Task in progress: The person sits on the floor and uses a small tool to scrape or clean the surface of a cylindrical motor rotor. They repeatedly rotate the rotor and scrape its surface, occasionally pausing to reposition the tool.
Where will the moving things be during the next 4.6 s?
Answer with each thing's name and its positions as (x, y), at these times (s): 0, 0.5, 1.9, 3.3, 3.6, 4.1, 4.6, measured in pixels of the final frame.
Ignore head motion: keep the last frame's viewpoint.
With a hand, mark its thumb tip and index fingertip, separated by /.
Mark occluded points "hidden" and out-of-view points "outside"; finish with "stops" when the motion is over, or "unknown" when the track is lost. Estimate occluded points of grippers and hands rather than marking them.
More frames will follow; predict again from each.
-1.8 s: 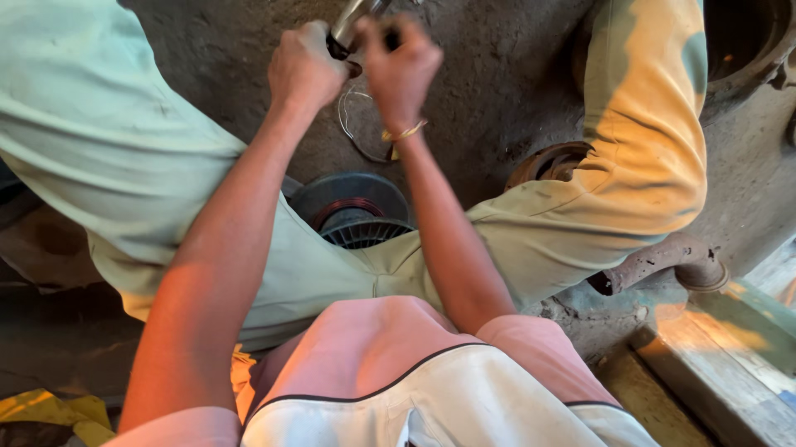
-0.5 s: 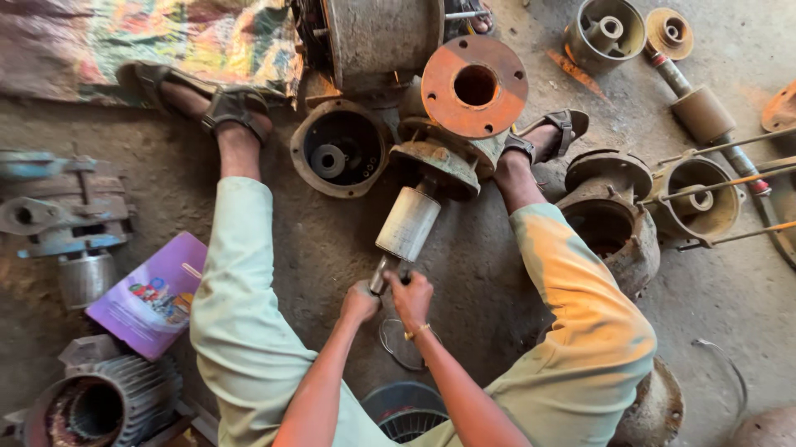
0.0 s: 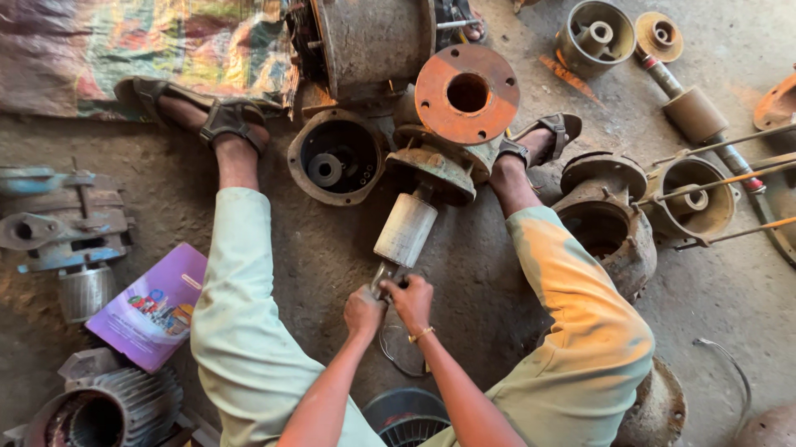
small shiny metal sleeve: (379, 278) (381, 280) (394, 274) (402, 265) stops
small piece of sandpaper: (399, 278) (403, 279) (410, 283) (416, 263) (423, 258) stops
left hand: (383, 294)/(375, 295) (379, 297)/(378, 295) (411, 298)/(405, 298) (411, 294)/(396, 292) (416, 297)/(398, 293) stops
right hand: (384, 280)/(397, 288) (389, 279)/(399, 283) (395, 277)/(408, 280) (398, 270)/(410, 272) (402, 265)/(412, 271) stops

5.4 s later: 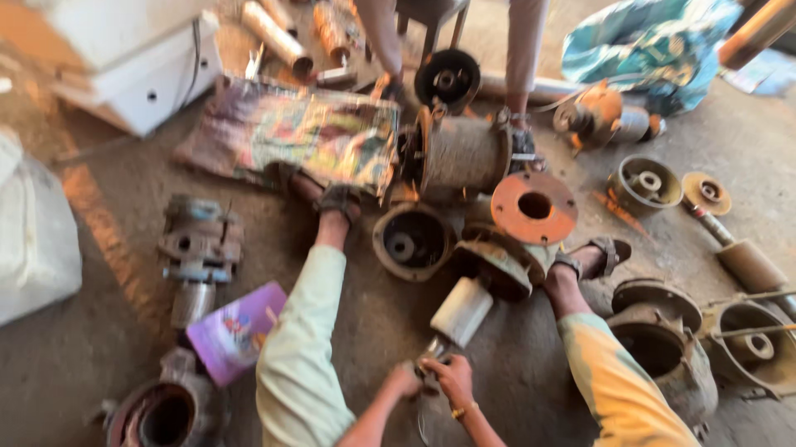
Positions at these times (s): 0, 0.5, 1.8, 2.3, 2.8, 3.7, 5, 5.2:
small shiny metal sleeve: (430, 354) (431, 358) (431, 358) (431, 360) (434, 358) (434, 359) (434, 386) (435, 388)
small piece of sandpaper: (443, 360) (447, 360) (453, 353) (454, 355) (452, 355) (454, 357) (456, 388) (466, 379)
left hand: (440, 390)/(427, 376) (445, 389)/(425, 389) (446, 389)/(427, 384) (450, 389)/(430, 385) (446, 379)/(429, 385) (446, 386)/(425, 388) (438, 424)/(413, 404) (439, 427)/(414, 404)
right hand: (426, 359)/(433, 369) (431, 359)/(437, 368) (435, 356)/(441, 366) (436, 358)/(440, 368) (433, 359)/(439, 367) (436, 356)/(443, 366) (436, 379)/(442, 391) (441, 381)/(445, 390)

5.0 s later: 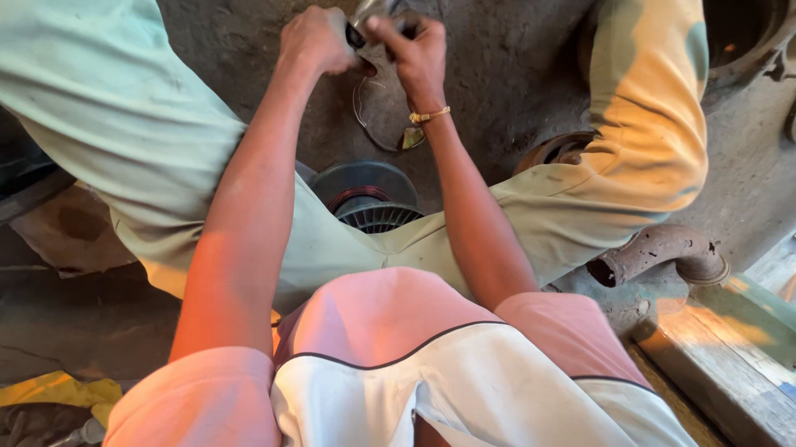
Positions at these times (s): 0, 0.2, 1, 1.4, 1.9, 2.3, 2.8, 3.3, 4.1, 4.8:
small shiny metal sleeve: (368, 16) (369, 19) (365, 20) (355, 20) (352, 28) (359, 27) (368, 15) (354, 17) (353, 6) outside
small piece of sandpaper: (404, 30) (422, 15) (409, 28) (397, 32) (395, 37) (415, 31) (440, 35) (377, 44) (368, 36) outside
left hand: (372, 74)/(336, 42) (373, 77)/(339, 41) (373, 73)/(338, 39) (355, 55)/(344, 33) (359, 34)/(347, 34) (358, 50)/(347, 35) (376, 45)/(361, 45) (320, 68)/(311, 38) (349, 49)/(318, 26) (351, 33)/(324, 3)
right hand: (374, 12)/(382, 33) (382, 16)/(386, 30) (375, 16)/(380, 34) (374, 15)/(381, 38) (377, 16)/(381, 33) (381, 15)/(384, 29) (429, 17)/(427, 43) (355, 31)/(368, 47) (343, 15)/(359, 32) outside

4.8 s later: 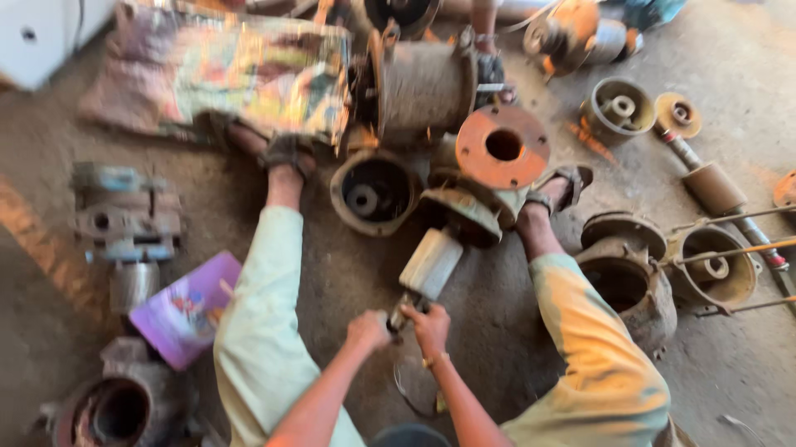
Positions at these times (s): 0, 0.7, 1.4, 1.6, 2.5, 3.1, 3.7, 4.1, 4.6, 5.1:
small shiny metal sleeve: (400, 313) (401, 308) (400, 313) (401, 325) (408, 328) (405, 329) stops
small piece of sandpaper: (420, 305) (417, 313) (427, 312) (430, 322) (431, 327) (425, 323) (427, 330) (424, 330) (423, 330) (416, 330)
left hand: (401, 342)/(384, 328) (407, 320)/(390, 319) (404, 323)/(395, 318) (413, 342)/(412, 330) (404, 358)/(387, 343) stops
right hand: (401, 308)/(411, 316) (402, 308)/(411, 317) (409, 309)/(410, 312) (409, 320)/(412, 314) (410, 323)/(422, 336) (412, 315)/(423, 331) (420, 322)/(422, 336) (416, 317)/(421, 339) (411, 321)/(418, 335) (410, 318)/(421, 338)

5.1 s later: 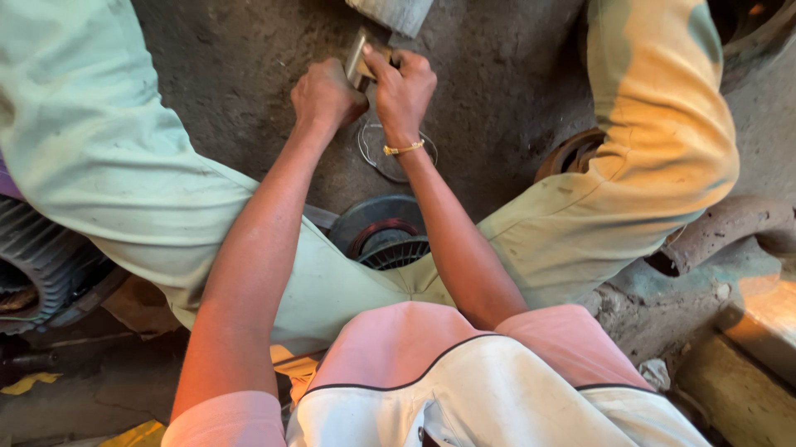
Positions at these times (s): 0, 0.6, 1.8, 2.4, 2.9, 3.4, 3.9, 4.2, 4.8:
small shiny metal sleeve: (358, 60) (358, 59) (356, 28) (357, 23) (357, 19) stops
small piece of sandpaper: (379, 61) (374, 58) (371, 15) (370, 13) (376, 20) (375, 15) (375, 8) (373, 6) (374, 19)
left hand: (357, 98)/(342, 85) (356, 97)/(340, 82) (353, 69)/(339, 54) (350, 67)/(339, 49) (354, 62)/(340, 45) stops
right hand: (368, 41)/(387, 73) (368, 41)/(379, 66) (362, 4)/(379, 20) outside/(375, 21) outside/(375, 17) outside/(378, 25) outside/(385, 26) outside/(385, 26) outside/(379, 22)

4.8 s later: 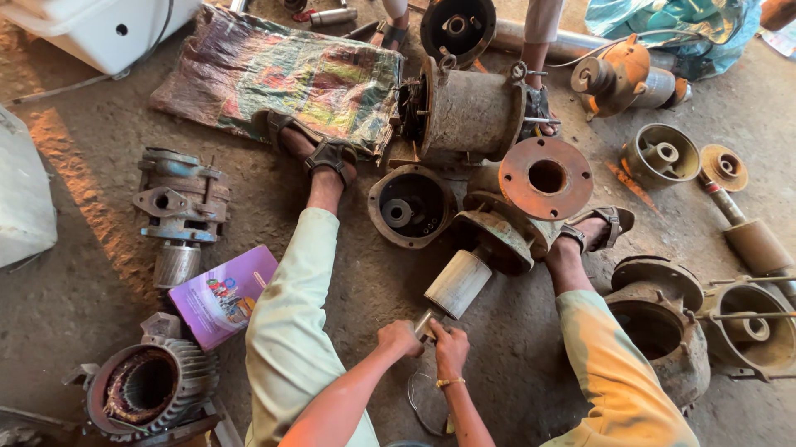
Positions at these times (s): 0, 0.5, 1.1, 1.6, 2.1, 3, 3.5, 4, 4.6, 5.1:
left hand: (416, 352)/(409, 338) (415, 351)/(409, 339) (419, 354)/(410, 341) (423, 366)/(413, 352) (427, 361)/(415, 343) (429, 347)/(409, 339) (430, 349)/(411, 340) (431, 350)/(410, 339) (430, 346)/(411, 336) (431, 338)/(416, 334)

